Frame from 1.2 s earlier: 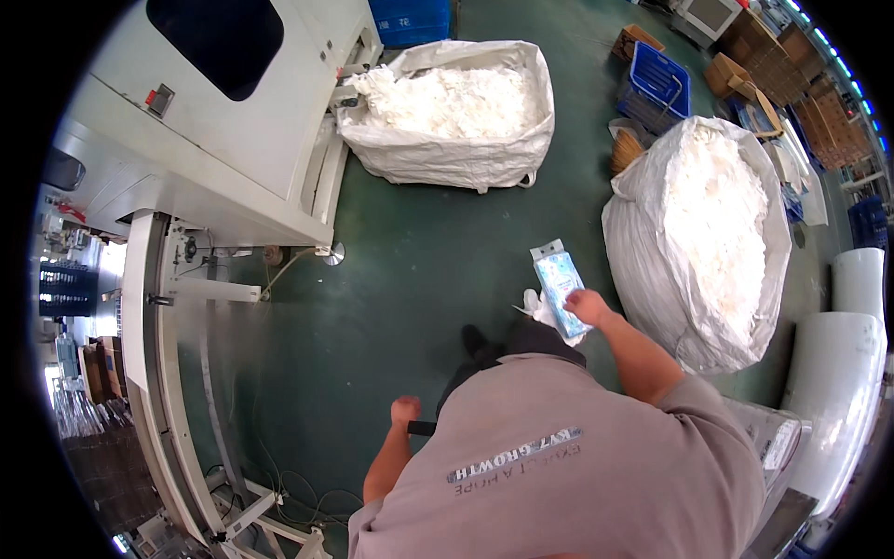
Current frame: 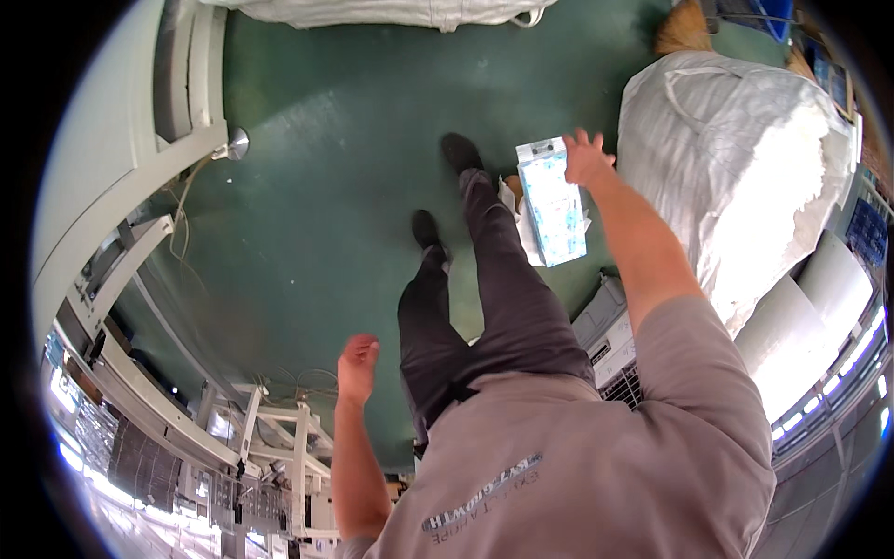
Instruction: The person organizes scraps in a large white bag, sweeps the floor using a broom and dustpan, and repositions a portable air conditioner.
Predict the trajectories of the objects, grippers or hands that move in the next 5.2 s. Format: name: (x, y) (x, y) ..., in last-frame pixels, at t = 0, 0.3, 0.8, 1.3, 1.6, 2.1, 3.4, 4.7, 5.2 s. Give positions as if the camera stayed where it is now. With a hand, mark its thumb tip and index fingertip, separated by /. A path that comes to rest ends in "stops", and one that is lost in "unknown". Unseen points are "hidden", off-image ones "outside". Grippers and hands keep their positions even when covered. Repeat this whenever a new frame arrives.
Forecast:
cardboard tube stool with blue tissue pack seat: (549, 205) (549, 205) (533, 215) (491, 270) (488, 268) (450, 265) hidden hidden hidden
left hand: (377, 347)/(375, 341) (412, 334)/(410, 328) (414, 333)/(412, 327) (425, 312)/(422, 303) (408, 305)/(401, 293) (398, 283)/(382, 278) (358, 194)/(356, 194) (365, 189)/(364, 188) (364, 213)/(359, 211)
right hand: (573, 172)/(565, 140) (558, 183)/(537, 152) (561, 220)/(544, 198) (542, 255)/(534, 246) (554, 253)/(550, 244) (526, 206)/(522, 197) (631, 358)/(632, 354) (629, 361)/(633, 359) (632, 261)/(621, 265)

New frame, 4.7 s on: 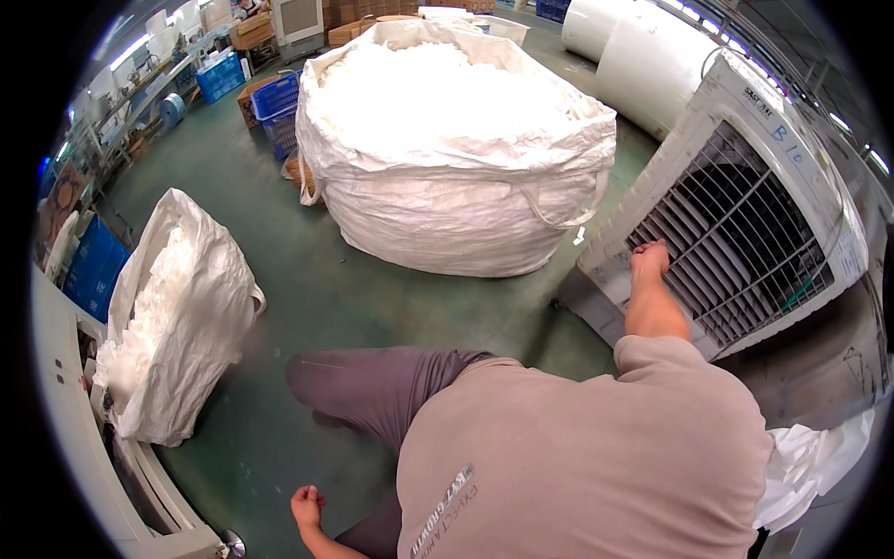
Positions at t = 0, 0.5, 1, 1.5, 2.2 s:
left hand: (314, 488)/(315, 489) (313, 500)/(315, 503) (315, 498)/(314, 502) (304, 467)/(305, 472) (309, 477)/(307, 480)
right hand: (662, 241)/(657, 236) (476, 233)/(483, 249) (547, 135)/(532, 147) (719, 183)/(703, 186) (711, 179)/(701, 178)

